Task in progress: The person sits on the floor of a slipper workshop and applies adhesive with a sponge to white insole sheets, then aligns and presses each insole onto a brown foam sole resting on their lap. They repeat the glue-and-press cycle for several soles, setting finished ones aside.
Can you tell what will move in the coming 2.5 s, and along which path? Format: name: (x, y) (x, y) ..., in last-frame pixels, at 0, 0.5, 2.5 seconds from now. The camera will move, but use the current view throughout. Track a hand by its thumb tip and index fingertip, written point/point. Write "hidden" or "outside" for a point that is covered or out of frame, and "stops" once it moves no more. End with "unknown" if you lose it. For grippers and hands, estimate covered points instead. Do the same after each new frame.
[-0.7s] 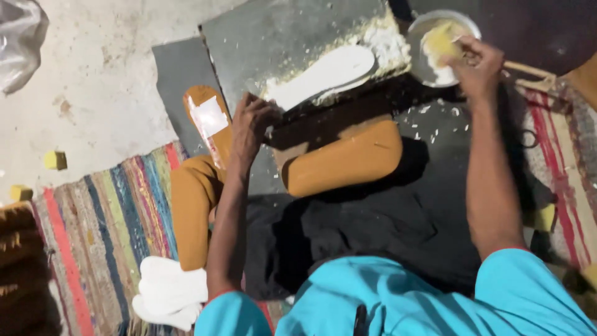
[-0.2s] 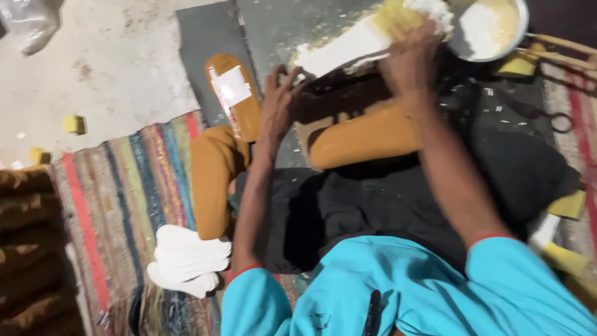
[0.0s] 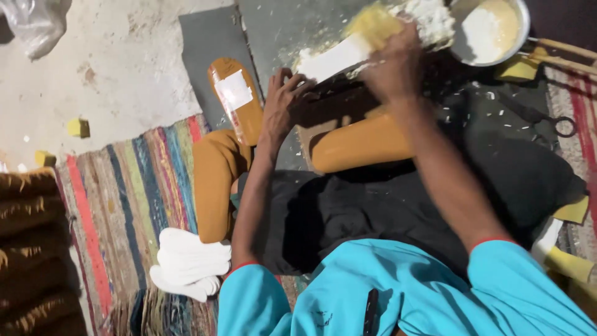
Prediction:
yellow glue sponge: (374, 26) (417, 25) hidden
left hand: (312, 100)/(314, 82) (305, 97)/(313, 79) (313, 108)/(304, 89)
right hand: (378, 49)/(379, 42) (418, 39)/(425, 23) unknown

